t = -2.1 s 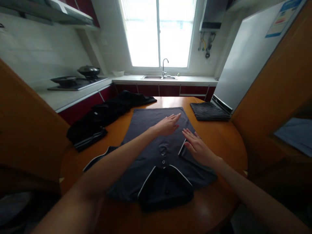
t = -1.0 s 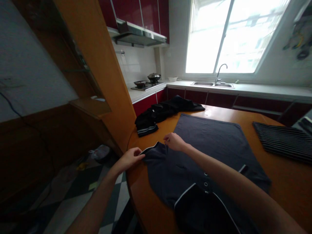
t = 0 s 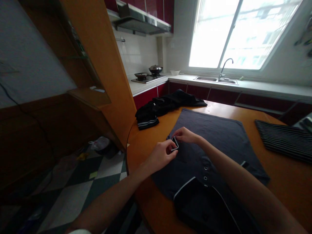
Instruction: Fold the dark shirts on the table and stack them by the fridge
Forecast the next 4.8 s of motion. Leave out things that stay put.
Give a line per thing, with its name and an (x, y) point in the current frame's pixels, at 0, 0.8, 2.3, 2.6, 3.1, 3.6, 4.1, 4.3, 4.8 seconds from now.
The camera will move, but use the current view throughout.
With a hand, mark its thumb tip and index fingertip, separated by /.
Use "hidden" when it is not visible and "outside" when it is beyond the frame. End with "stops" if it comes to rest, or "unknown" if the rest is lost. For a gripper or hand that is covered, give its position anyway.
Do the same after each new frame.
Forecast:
left hand: (177, 151)/(177, 149) (171, 147)/(175, 147) (172, 138)/(171, 137) (172, 138)/(171, 137) (172, 138)/(171, 138) (178, 150)/(185, 145) (174, 143)/(178, 135) (169, 135)/(173, 128) (171, 166)/(177, 150)
right hand: (176, 138)/(171, 140) (176, 139)/(172, 136) (187, 162)/(185, 159) (186, 163)/(184, 158) (190, 160)/(186, 162) (178, 162)/(175, 154) (173, 169)/(173, 150) (173, 169)/(174, 151) (175, 168)/(173, 150)

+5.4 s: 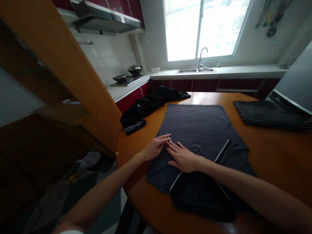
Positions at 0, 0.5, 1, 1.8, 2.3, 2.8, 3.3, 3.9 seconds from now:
left hand: (166, 143)/(174, 138) (167, 140)/(174, 135) (154, 130)/(157, 122) (164, 140)/(166, 131) (166, 143)/(171, 135) (175, 156)/(179, 143) (180, 149)/(181, 138) (176, 148)/(173, 133)
right hand: (168, 163)/(165, 147) (167, 162)/(165, 145) (168, 164)/(165, 147) (168, 164)/(165, 147) (168, 154)/(163, 142) (218, 145)/(217, 132) (218, 158)/(220, 143) (222, 154)/(220, 140)

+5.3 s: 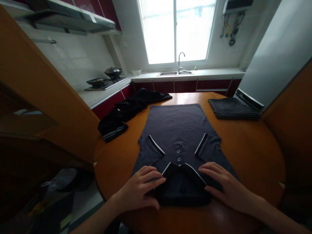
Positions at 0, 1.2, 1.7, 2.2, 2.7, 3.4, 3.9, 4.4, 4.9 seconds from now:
dark gray polo shirt: (177, 146) (178, 146) (178, 146) (178, 137) (178, 134) (177, 135) (177, 132) (177, 131) (177, 128)
left hand: (160, 212)/(167, 181) (158, 195)/(165, 191) (156, 189)/(165, 188) (162, 141)/(160, 144) (154, 142)/(154, 140) (145, 151)/(144, 152) (143, 140)/(144, 140) (145, 137)/(144, 136) (149, 131)/(149, 131)
right hand: (207, 188)/(198, 172) (214, 193)/(205, 193) (214, 189)/(206, 190) (196, 139)/(200, 143) (197, 139)/(201, 142) (211, 147)/(214, 148) (213, 133)/(213, 134) (210, 129)/(210, 130) (205, 127)/(205, 128)

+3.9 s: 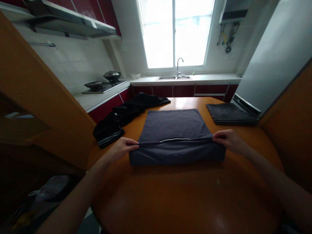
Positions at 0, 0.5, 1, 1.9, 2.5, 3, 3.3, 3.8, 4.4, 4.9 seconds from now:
dark gray polo shirt: (175, 138) (175, 137) (176, 134) (175, 134) (176, 139) (176, 148) stops
left hand: (140, 147)/(141, 147) (142, 143)/(142, 143) (147, 137)/(146, 136) (142, 157)/(140, 156) (133, 165)/(133, 168) (138, 149)/(138, 150) (163, 141)/(160, 143) (163, 142)/(161, 144) (180, 165)/(183, 150) (156, 175)/(158, 160)
right hand: (212, 140)/(212, 141) (209, 135)/(209, 137) (203, 133)/(204, 134) (216, 152)/(216, 153) (226, 159)/(227, 163) (209, 142)/(209, 144) (188, 143)/(191, 145) (189, 141)/(189, 139) (182, 158)/(176, 146) (203, 167)/(200, 152)

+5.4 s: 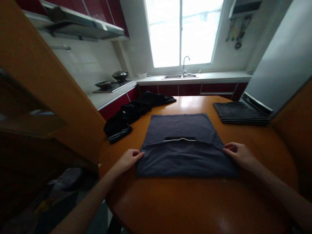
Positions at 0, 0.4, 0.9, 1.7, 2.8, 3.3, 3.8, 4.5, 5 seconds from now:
left hand: (147, 152)/(143, 158) (147, 149)/(143, 153) (141, 172)/(137, 170) (135, 178)/(133, 178) (149, 148)/(146, 150) (147, 146)/(146, 147) unknown
right hand: (223, 149)/(224, 149) (223, 145)/(225, 143) (233, 166)/(236, 174) (241, 169)/(242, 175) (220, 148)/(222, 149) (221, 142)/(222, 142) (220, 141)/(221, 141) (208, 159)/(207, 146) (191, 146)/(189, 135)

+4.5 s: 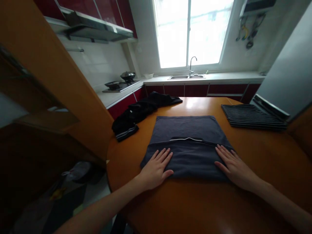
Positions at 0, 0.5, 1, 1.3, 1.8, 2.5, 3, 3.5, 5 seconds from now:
left hand: (173, 172)/(175, 155) (186, 147)/(186, 138) (188, 150)/(189, 140) (188, 151)/(188, 141) (177, 153)/(175, 140) (187, 171)/(190, 152) (183, 198)/(193, 177) (170, 174)/(174, 155) (155, 167)/(159, 151)
right hand: (215, 163)/(214, 149) (197, 148)/(196, 137) (188, 149)/(185, 139) (192, 150)/(192, 139) (214, 149)/(216, 139) (194, 162)/(192, 148) (203, 168)/(200, 152) (214, 167)/(214, 150) (235, 156)/(234, 146)

